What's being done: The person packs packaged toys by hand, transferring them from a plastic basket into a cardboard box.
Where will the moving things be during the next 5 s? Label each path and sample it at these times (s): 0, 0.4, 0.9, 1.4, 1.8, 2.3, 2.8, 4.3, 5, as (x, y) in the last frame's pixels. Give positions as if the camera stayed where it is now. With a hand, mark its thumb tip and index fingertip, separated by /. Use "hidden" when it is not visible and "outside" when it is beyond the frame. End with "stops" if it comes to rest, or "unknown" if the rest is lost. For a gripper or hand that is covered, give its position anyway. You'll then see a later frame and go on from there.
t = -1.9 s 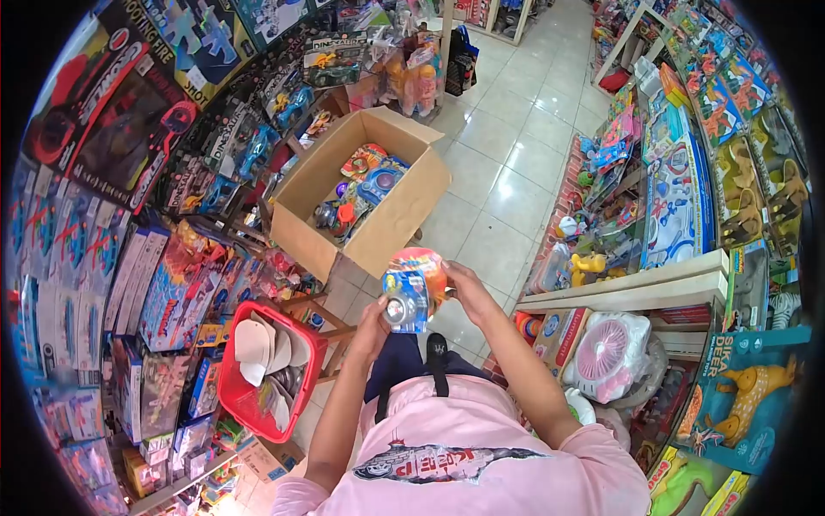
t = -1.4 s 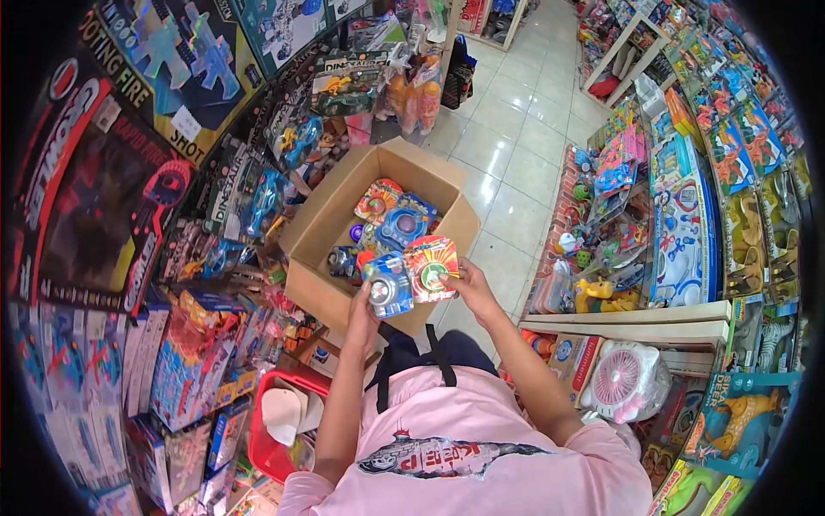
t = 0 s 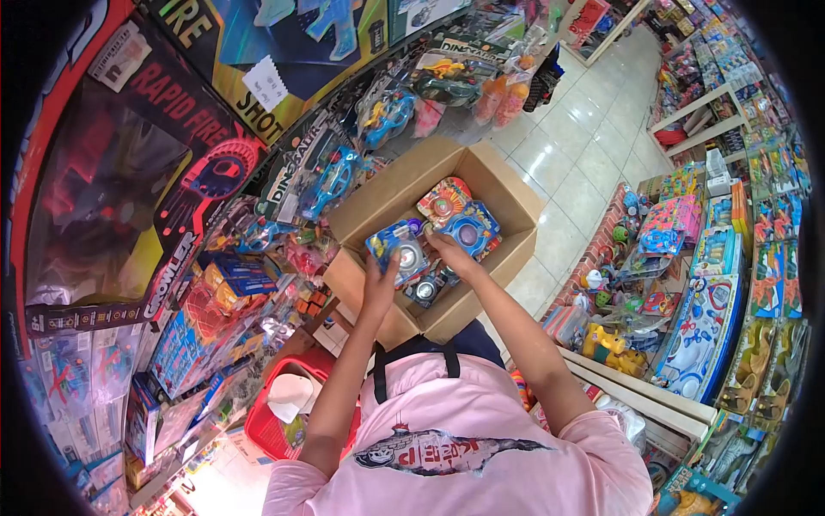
blue pack with silver yo-yo: (398, 253) (418, 241) stops
lime-green yo-yo pack: hidden hidden hidden hidden hidden hidden hidden (274, 442) (256, 454)
left hand: (395, 253)/(389, 246) (415, 248)/(399, 249) (478, 304)/(475, 294) (443, 383)/(434, 376) (407, 409)/(401, 401) (387, 437)/(381, 431) (324, 456)/(325, 454) (266, 452)/(262, 438) (256, 462)/(256, 451)
right hand: (425, 234)/(420, 248) (425, 254)/(431, 246) (498, 291)/(502, 289) (492, 409)/(491, 412) (461, 467)/(457, 469) (445, 463)/(445, 461) (378, 492)/(381, 493) (283, 439)/(286, 434) (309, 447)/(290, 436)

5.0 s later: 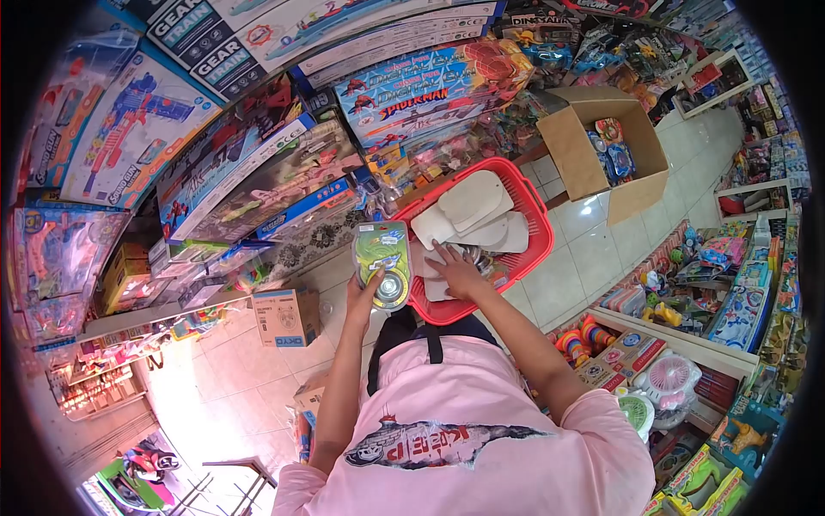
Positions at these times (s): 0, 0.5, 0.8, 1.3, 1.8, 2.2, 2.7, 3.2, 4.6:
lime-green yo-yo pack: (383, 264) (386, 272) (424, 281) (518, 289) (584, 280) (597, 219) (590, 157) (580, 149) (597, 161)
red-orange pack with green yo-yo: hidden (443, 270) (481, 300) (581, 329) (628, 313) (653, 254) (653, 180) (610, 161) (576, 157)
left hand: (383, 272)/(378, 264) (383, 282)/(383, 273) (416, 288)/(421, 276) (513, 299)/(514, 287) (586, 291)/(583, 279) (597, 223)/(593, 216) (598, 162)/(589, 156) (592, 155)/(579, 151) (611, 166)/(594, 167)
right hand: (447, 282)/(429, 262) (454, 270)/(454, 266) (496, 307)/(495, 291) (582, 346)/(586, 316) (630, 327)/(627, 305) (652, 266)/(647, 249) (651, 195)/(646, 188) (613, 158)/(609, 155) (605, 165)/(605, 163)

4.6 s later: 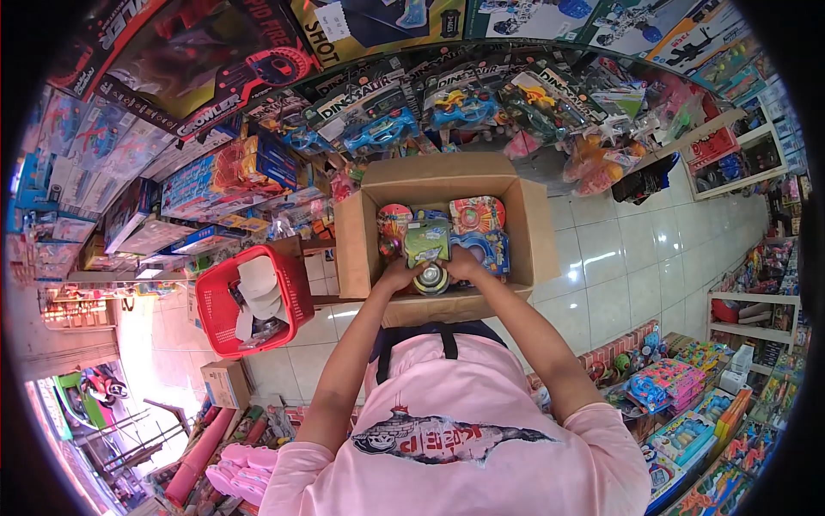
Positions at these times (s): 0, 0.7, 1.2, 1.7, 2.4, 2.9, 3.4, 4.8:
red-orange pack with purple yo-yo: hidden hidden (257, 275) (257, 275) (257, 275) (257, 275) (241, 288) (217, 343)
left hand: (429, 267)/(420, 261) (400, 272)/(401, 262) (328, 373)/(331, 378) (335, 441)/(342, 443) (192, 352)/(192, 350) (249, 303)/(243, 280) (217, 307)/(225, 293) (201, 344)/(206, 334)
right hand: (437, 260)/(449, 257) (439, 260)/(449, 256) (362, 331)/(368, 330) (387, 343)/(396, 343) (272, 238)/(275, 234) (260, 293)/(250, 275) (240, 294)/(241, 289) (238, 309)/(234, 303)

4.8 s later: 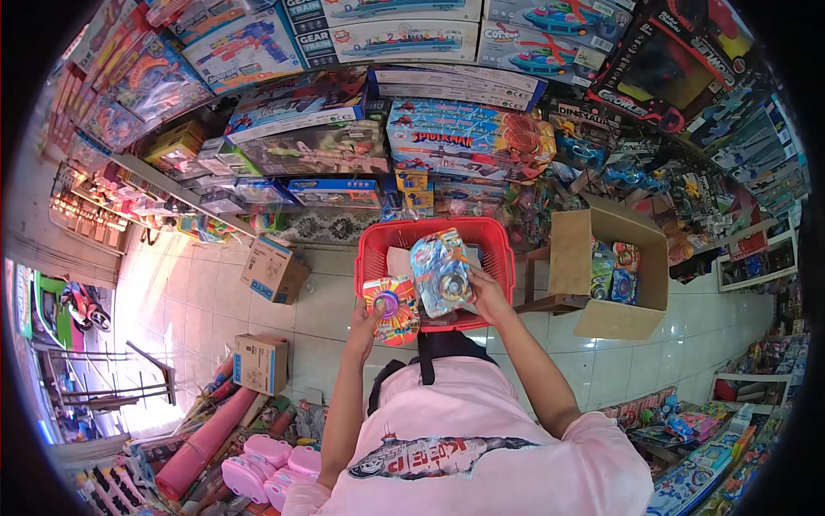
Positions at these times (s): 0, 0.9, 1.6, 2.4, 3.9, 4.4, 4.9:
red-orange pack with purple yo-yo: (391, 310) (430, 397) (541, 400) (613, 343) (601, 266) (619, 265) (621, 280)
light-blue pack with metallic yo-yo: (441, 272) (495, 393) (592, 413) (646, 365) (607, 247) stops
left hand: (382, 304)/(382, 294) (429, 397)/(429, 381) (550, 403)/(550, 386) (621, 349)/(616, 329) (605, 257)/(591, 253) (618, 254)/(604, 253) (619, 285)/(612, 279)
right hand: (467, 273)/(457, 265) (501, 406)/(502, 393) (591, 426)/(590, 414) (647, 376)/(644, 367) (616, 236)/(611, 244) (637, 256)/(626, 256) (626, 280)/(633, 278)

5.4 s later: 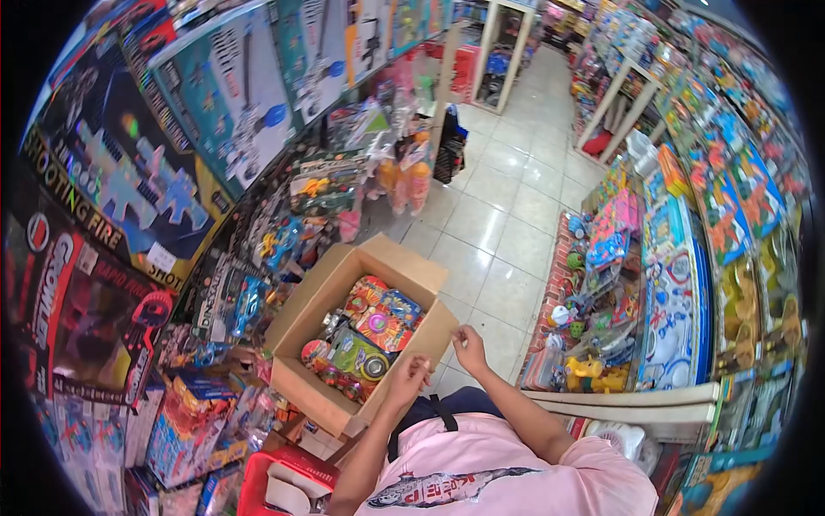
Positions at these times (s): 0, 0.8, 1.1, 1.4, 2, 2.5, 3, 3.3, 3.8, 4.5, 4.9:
red-orange pack with purple yo-yo: hidden hidden hidden hidden (289, 497) (289, 497) (289, 497) (289, 497) (289, 497) (269, 506) (240, 506)
left hand: (425, 362)/(426, 358) (389, 471)/(388, 478) (392, 483)/(389, 487) (399, 490)/(395, 489) outside outside outside (256, 497)/(258, 500) (216, 485)/(220, 489) (262, 497)/(279, 497) (238, 503)/(242, 493)
right hand: (457, 336)/(457, 331) (496, 480)/(496, 484) (485, 510)/(485, 510) outside outside outside outside outside outside outside outside

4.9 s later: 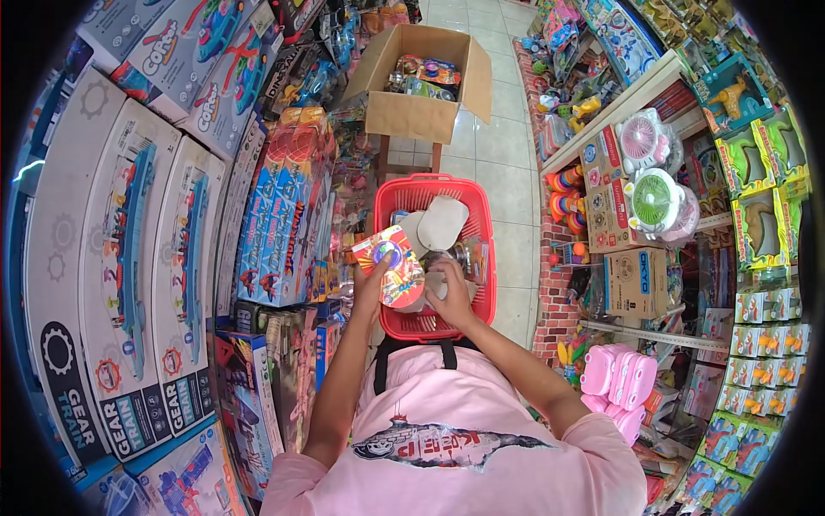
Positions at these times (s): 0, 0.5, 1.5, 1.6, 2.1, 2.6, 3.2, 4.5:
red-orange pack with purple yo-yo: (391, 266) (379, 291) (539, 302) (549, 303) (582, 283) (562, 200) (505, 109) (437, 64)
small white pack with blue yo-yo: (437, 284) (449, 290) (533, 293) (544, 292) (562, 294) (568, 231) (541, 151) (420, 79)
left hand: (389, 256)/(385, 248) (376, 280)/(369, 272) (543, 280)/(539, 277) (553, 282)/(548, 280) (591, 276)/(581, 271) (561, 189)/(553, 188) (501, 100)/(493, 101) (431, 55)/(419, 66)
right hand: (428, 292)/(428, 274) (426, 297)/(428, 288) (582, 314)/(583, 298) (592, 320)/(595, 291) (606, 287)/(603, 274) (600, 208)/(599, 207) (563, 118)/(565, 120) (426, 52)/(419, 53)

